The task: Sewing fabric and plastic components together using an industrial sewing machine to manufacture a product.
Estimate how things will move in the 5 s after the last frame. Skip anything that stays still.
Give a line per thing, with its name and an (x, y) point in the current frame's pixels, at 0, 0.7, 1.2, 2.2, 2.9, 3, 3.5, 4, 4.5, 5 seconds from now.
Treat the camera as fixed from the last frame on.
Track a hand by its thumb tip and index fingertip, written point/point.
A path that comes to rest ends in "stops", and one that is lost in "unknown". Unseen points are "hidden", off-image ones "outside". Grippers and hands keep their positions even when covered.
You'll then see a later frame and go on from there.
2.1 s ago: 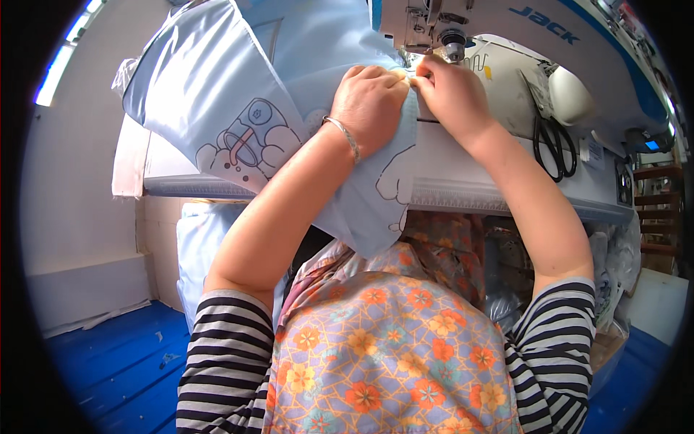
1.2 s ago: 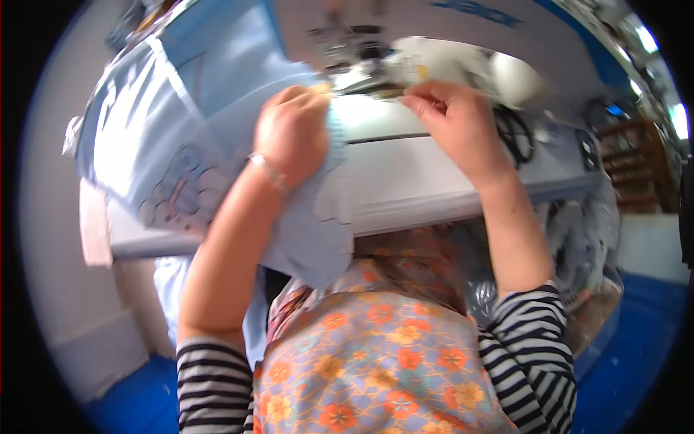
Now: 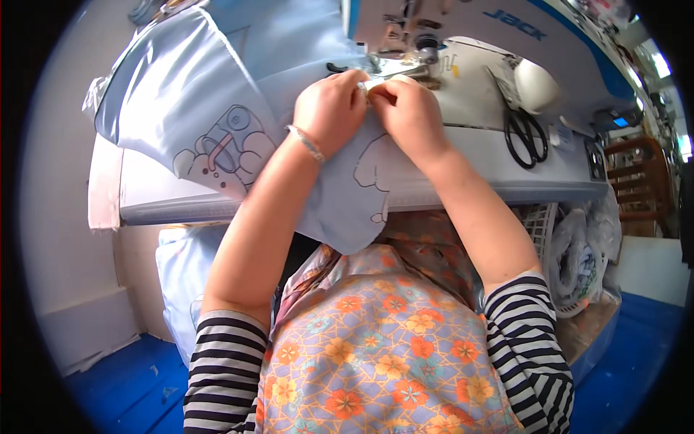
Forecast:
light blue printed fabric cover with clear plastic panel: (244, 119) (249, 121) (266, 108) (251, 90) (253, 108) (248, 106) (248, 103) (224, 195) (221, 188) (230, 129)
small white label: (372, 84) (370, 82) (355, 69) hidden hidden hidden hidden hidden hidden hidden
left hand: (362, 89)/(362, 85) (365, 110)/(373, 97) (291, 173)/(273, 144) (222, 155)/(256, 122) (364, 209)/(358, 203) (359, 191)/(358, 182) (192, 64)/(197, 61) (197, 343)/(204, 342) (116, 178)/(107, 153) (66, 170)/(71, 158)
right hand: (377, 95)/(376, 88) (398, 110)/(381, 91) (397, 118)/(381, 98) (386, 122)/(372, 105) (395, 124)/(379, 107) (395, 138)/(378, 124) (398, 135)/(377, 125) (332, 277)/(313, 262) (328, 310)/(318, 302) (309, 280)/(328, 267)

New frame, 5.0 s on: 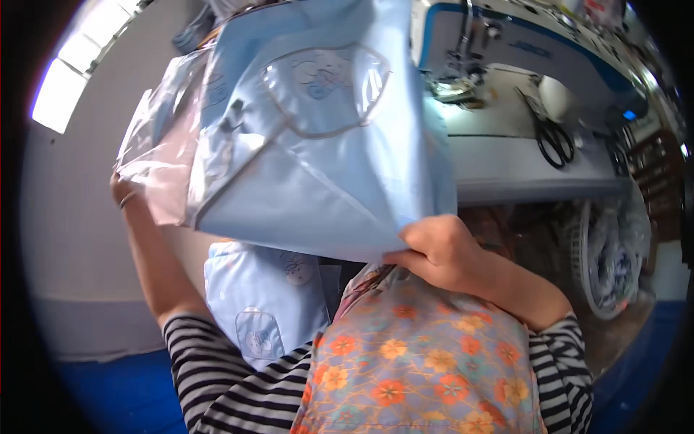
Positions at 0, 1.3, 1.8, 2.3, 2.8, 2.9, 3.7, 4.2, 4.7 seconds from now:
light blue printed fabric cover with clear plastic panel: (309, 141) (319, 173) (318, 144) (321, 123) (327, 102) (326, 97) (300, 98) (316, 120) (311, 117)
left hand: (124, 166)/(129, 157) (102, 286)/(101, 273) (104, 258)/(102, 242) (121, 258)/(120, 236) (150, 224)/(150, 192) (166, 207)/(164, 177) (181, 220)/(185, 202) (204, 208)/(214, 194) (428, 152)/(442, 137)
right hand: (392, 259)/(408, 247) (428, 202)/(419, 201) (436, 162)/(420, 160) (442, 149)/(426, 144) (445, 145)/(431, 137) (445, 144)/(430, 134) (366, 162)/(361, 162) (395, 219)/(396, 214) (403, 206)/(396, 199)

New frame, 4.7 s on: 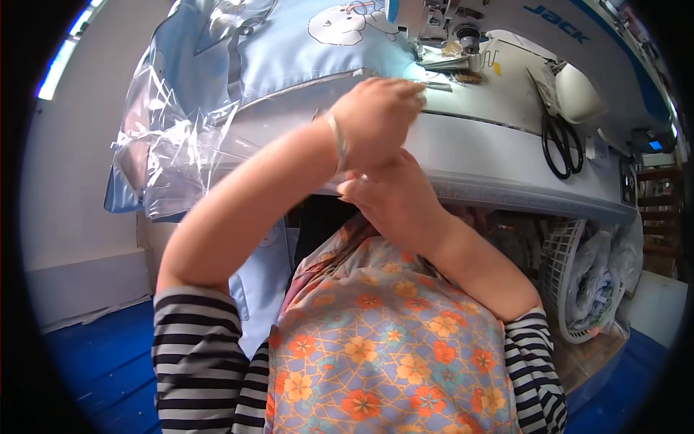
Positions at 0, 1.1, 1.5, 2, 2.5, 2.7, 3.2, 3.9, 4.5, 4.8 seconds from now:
light blue printed fabric cover with clear plastic panel: (249, 81) (273, 60) (253, 76) (201, 113) (212, 130) (209, 159) (210, 160) (207, 150) (203, 134) (207, 125)
left hand: (396, 129)/(418, 112) (408, 106)/(416, 78) (227, 90)/(234, 66) (150, 204)/(160, 201) (126, 218)/(129, 212) (101, 238)/(105, 230) (86, 253)/(85, 246) (86, 224)/(83, 221) (84, 195)/(89, 190) (81, 204)/(86, 196)
right hand: (355, 192)/(344, 184) (407, 151)/(405, 143) (408, 119)/(407, 116) (212, 120)/(210, 119) (305, 315)/(286, 306) (377, 333)/(370, 327) (398, 282)/(390, 276) (387, 263)/(359, 223) (388, 244)/(387, 250) (398, 231)/(398, 229)

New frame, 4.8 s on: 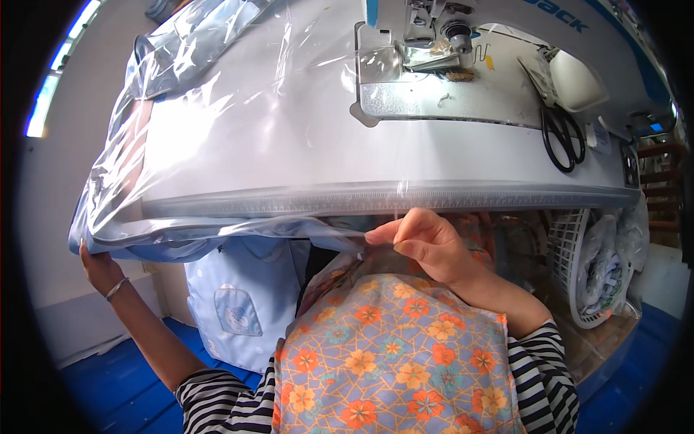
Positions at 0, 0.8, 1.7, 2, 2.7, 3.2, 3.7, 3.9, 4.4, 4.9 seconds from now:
light blue printed fabric cover with clear plastic panel: (195, 152) (228, 172) (234, 156) (239, 157) (235, 141) (237, 136) (224, 143) (227, 151) (224, 146) (221, 150)
black-handled scissors: (556, 127) (556, 127) (556, 127) (556, 127) (556, 127) (556, 127) (551, 121) (550, 134) (410, 111) (427, 127)
left hand: (82, 241)/(87, 232) (108, 151)/(94, 139) (414, 111)/(415, 88) (411, 98)/(411, 76) (395, 82)/(391, 80) (407, 103)/(391, 62) (379, 82)/(385, 53) (375, 71)/(382, 48) (364, 76)/(368, 45) (364, 93)/(370, 81)
right hand: (401, 244)/(400, 243) (370, 261)/(354, 240) (384, 238)/(372, 220) (409, 219)/(408, 180) (451, 54)/(457, 48) (474, 74)/(477, 61) (565, 146)/(568, 114) (550, 153)/(546, 117) (427, 84)/(394, 112) (418, 125)/(416, 118)

